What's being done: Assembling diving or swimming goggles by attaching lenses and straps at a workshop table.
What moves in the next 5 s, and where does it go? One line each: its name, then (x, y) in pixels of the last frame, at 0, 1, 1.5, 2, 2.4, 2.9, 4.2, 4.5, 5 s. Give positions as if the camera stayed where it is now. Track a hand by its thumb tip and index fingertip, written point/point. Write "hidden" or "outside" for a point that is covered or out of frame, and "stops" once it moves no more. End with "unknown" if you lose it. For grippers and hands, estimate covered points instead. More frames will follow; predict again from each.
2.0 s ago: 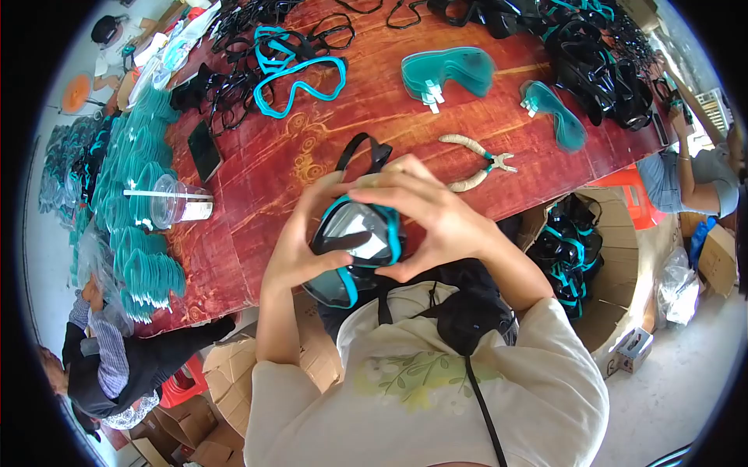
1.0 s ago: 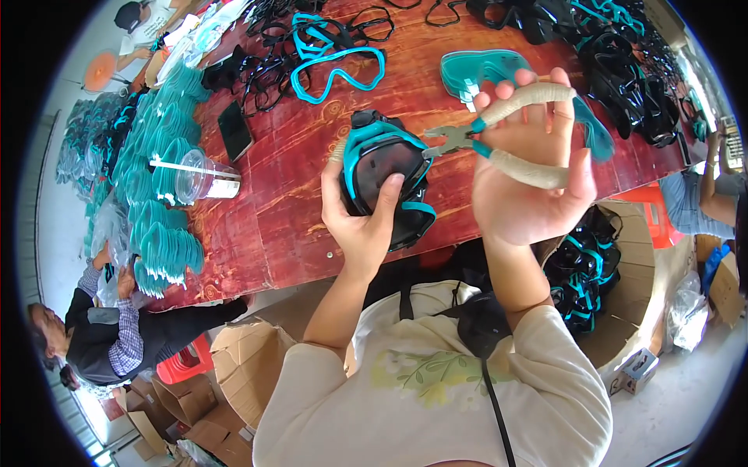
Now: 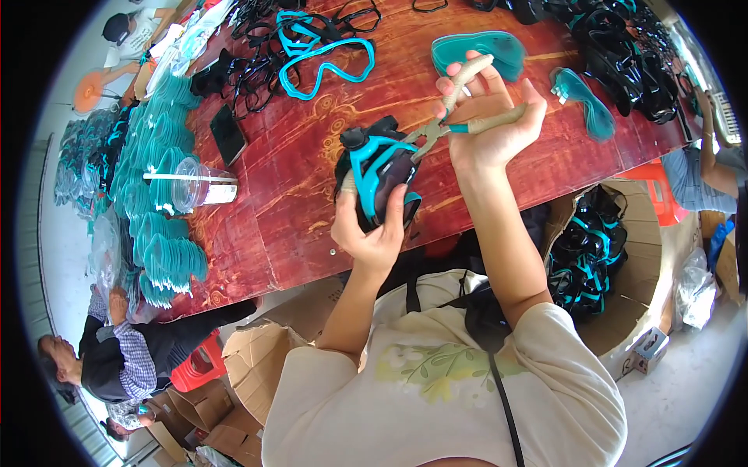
assembled black and teal diving mask: (380, 181) (349, 182) (360, 193) (414, 219) (653, 279) hidden hidden hidden hidden
pliers with tape-wrapped handles: (456, 117) (506, 160) stops
black rubber mask skirt: (212, 76) (212, 76) (212, 76) (212, 76) (212, 76) (212, 76) (212, 76) (212, 76) (205, 56)
left hand: (403, 188)/(354, 169) (313, 158)/(307, 145) (305, 191)/(306, 160) (400, 280)/(361, 247) (445, 250)/(450, 213) (385, 203)/(379, 185) unknown
right hand: (534, 84)/(471, 57) (403, 240)/(394, 155) (426, 250)/(409, 161) (483, 259)/(481, 196) (652, 307)/(653, 287) (592, 304)/(608, 305) (202, 227)/(187, 154) (219, 58)/(208, 58) (228, 37)/(223, 35)

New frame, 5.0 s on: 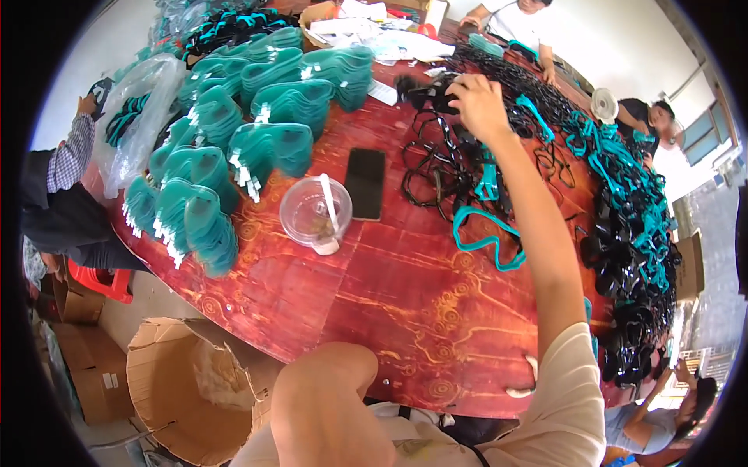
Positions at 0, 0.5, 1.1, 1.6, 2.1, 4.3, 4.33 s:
teal mask frame with black strap: (489, 237) (489, 237) (500, 240) (458, 337) (449, 351) (491, 341) (491, 343)
black rubber mask skirt: (430, 93) (611, 204) (508, 300) (561, 395) (480, 316) (506, 345) (504, 345)
left hand: outside outside (497, 229)/(486, 216) (451, 316)/(451, 305) (438, 338)/(433, 321) (469, 326)/(473, 319) (470, 327)/(474, 321)
right hand: (460, 106)/(459, 98) (622, 199)/(617, 184) (493, 330)/(493, 310) (596, 368)/(588, 358) (483, 345)/(495, 337) (500, 351)/(541, 323) (491, 351)/(541, 321)

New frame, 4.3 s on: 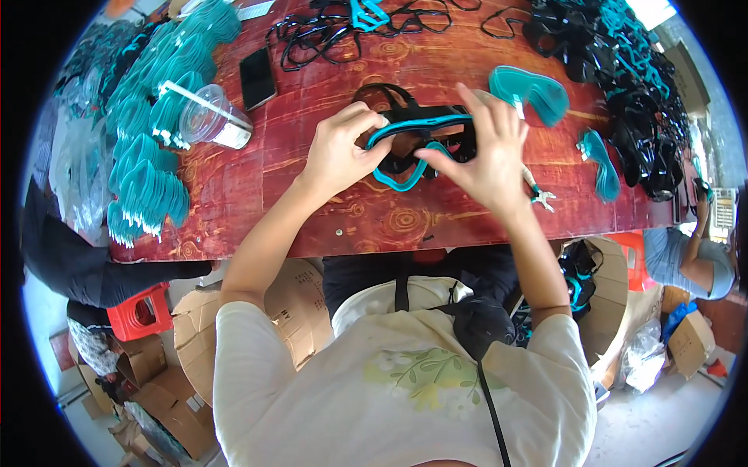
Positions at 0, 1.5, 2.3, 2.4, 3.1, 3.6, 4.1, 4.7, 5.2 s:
teal mask frame with black strap: (418, 142) (436, 164) (435, 164) (434, 165) (445, 177) (445, 190) (449, 195) (449, 190) (452, 189)
black rubber mask skirt: (432, 137) (434, 166) (434, 169) (434, 170) (444, 172) (439, 171) (445, 174) stops
left hand: (388, 138)/(382, 127) (392, 162)/(386, 157) (392, 143)/(383, 131) (395, 146)/(387, 132) (407, 158)/(402, 141) (406, 176)/(409, 155) (417, 183)/(421, 165) (413, 173)/(417, 152) (418, 171)/(422, 151)
right hand: (424, 152)/(462, 92) (511, 101)/(526, 110) (470, 149)/(479, 142) (469, 151)/(478, 141) (481, 160)/(476, 143) (483, 211)/(480, 190) (470, 215)/(470, 206) (498, 224)/(501, 204) (497, 221)/(503, 212)

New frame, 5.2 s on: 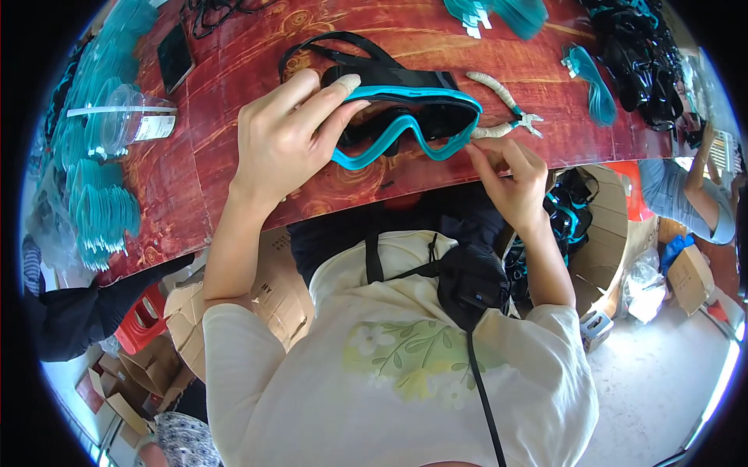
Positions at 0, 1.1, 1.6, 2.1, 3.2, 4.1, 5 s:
teal mask frame with black strap: (406, 121) (346, 128) (337, 104) (262, 81) (207, 93) stops
black rubber mask skirt: (397, 99) (346, 102) (335, 88) (698, 136) (381, 79) (308, 79) (302, 141)
left hand: (357, 107)/(355, 81) (289, 122)/(291, 103) (275, 108)/(263, 93) (199, 130)/(198, 123) (110, 110)/outside (301, 73)/(313, 54) (114, 142)/(232, 96)
right hand: (473, 153)/(478, 143) (402, 132)/(392, 74) (358, 45)/(362, 62) unknown

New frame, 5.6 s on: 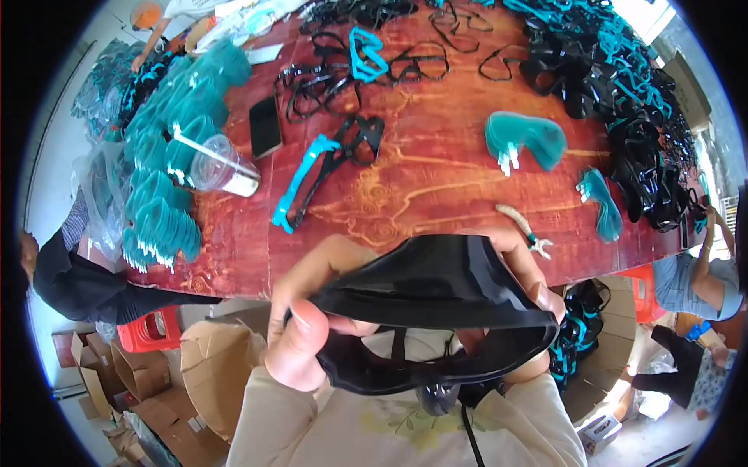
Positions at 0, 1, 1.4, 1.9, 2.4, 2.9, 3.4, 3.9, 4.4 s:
black rubber mask skirt: (430, 321) (409, 226) (382, 247) (376, 249) (361, 249) (382, 221) (301, 39) (269, 39) (269, 39)
left hand: (281, 311)/(378, 265) (330, 167)/(399, 184) (288, 160)/(386, 193) (279, 169)/(370, 196) (274, 174)/(352, 196) (276, 207)/(320, 193) (356, 270)/(351, 267) (357, 285)/(354, 279) (359, 293)/(354, 286)
right hand: (541, 283)/(453, 221) (473, 216)/(487, 185) (527, 183)/(506, 179) (435, 209)/(414, 201) (423, 224)/(402, 214) (410, 176)/(407, 160) (325, 11)/(328, 14) (392, 17)/(394, 19) (379, 8)/(392, 8)

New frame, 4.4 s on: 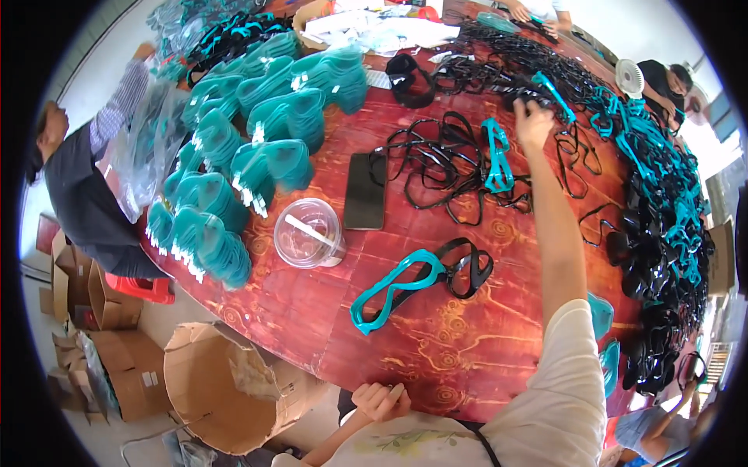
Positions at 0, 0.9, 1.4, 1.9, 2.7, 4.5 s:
black rubber mask skirt: (524, 96) (576, 170) (575, 303) (566, 396) (456, 389) (523, 424)
left hand: (399, 389)/(400, 385) (399, 375)/(400, 378) (431, 354)/(442, 345) (527, 367)/(532, 330) (386, 346)/(385, 333) (494, 428)/(480, 409)
right hand: (517, 102)/(526, 106) (606, 134)/(590, 137) (634, 251)/(612, 229) (626, 352)/(609, 317) (464, 417)/(459, 406) (611, 351)/(604, 316)

